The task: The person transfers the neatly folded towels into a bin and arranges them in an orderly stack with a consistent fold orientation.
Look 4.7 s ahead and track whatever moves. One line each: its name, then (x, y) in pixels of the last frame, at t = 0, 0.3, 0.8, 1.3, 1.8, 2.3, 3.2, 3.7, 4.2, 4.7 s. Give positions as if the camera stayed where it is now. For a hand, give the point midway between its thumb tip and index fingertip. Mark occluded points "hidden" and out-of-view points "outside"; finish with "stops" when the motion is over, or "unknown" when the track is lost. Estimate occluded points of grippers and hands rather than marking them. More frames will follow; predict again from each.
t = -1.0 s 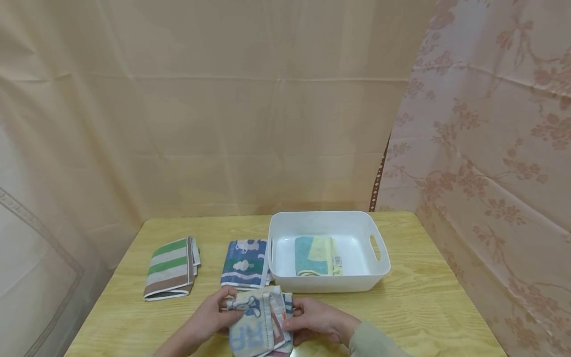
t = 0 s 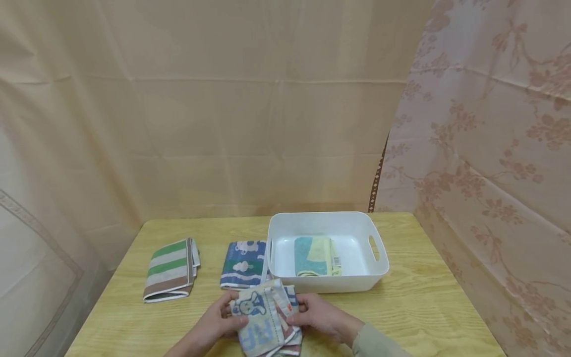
cream cartoon-print folded towel: (267, 318) (267, 319) (266, 316) (266, 314) (270, 304) (276, 289) (284, 274) (286, 268) (291, 262) (295, 255)
left hand: (249, 307) (251, 313) (251, 318) (251, 314) (254, 303) (260, 290) (266, 267) (267, 260) (270, 253) (276, 247)
right hand: (285, 313) (285, 313) (286, 311) (286, 306) (290, 296) (295, 282) (303, 264) (305, 259) (310, 255) (315, 249)

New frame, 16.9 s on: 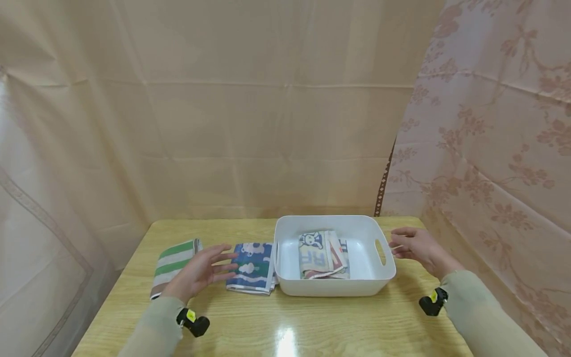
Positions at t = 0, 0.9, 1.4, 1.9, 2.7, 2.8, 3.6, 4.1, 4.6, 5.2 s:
left hand: (230, 245) (228, 248) (228, 250) (228, 253) (228, 255) (228, 255) (232, 255) (236, 257) (240, 260) (241, 261)
right hand: (393, 235) (387, 244) stops

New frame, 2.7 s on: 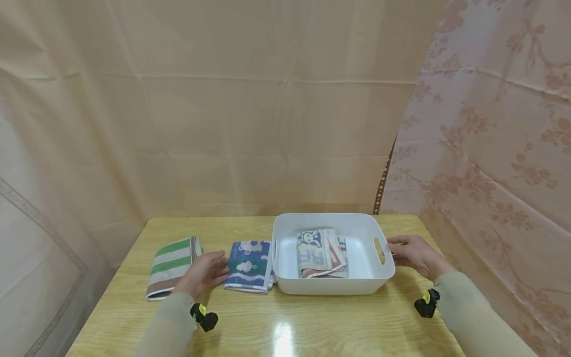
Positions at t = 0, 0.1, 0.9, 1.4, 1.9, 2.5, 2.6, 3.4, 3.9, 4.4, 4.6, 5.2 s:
left hand: (225, 253) (225, 253) (230, 253) (234, 255) (238, 258) stops

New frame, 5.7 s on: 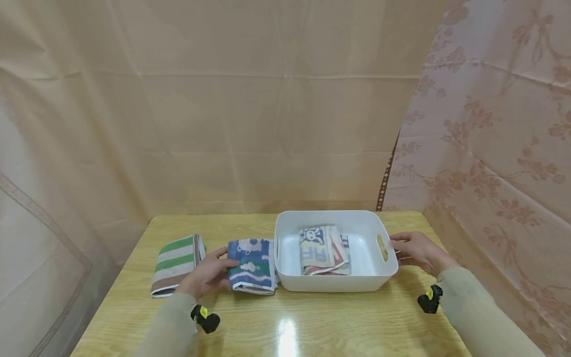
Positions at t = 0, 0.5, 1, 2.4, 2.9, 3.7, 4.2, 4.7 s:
blue patterned folded towel: (252, 265) (251, 261) (246, 258) (246, 247) (250, 246) (256, 244) (261, 243) (266, 242)
left hand: (239, 254) (237, 247) (233, 245) (231, 234) (236, 233) (242, 230) (247, 230) (252, 229)
right hand: (389, 242) (390, 241) (390, 241) (390, 242) (390, 242) (389, 241) (390, 235) (386, 226)

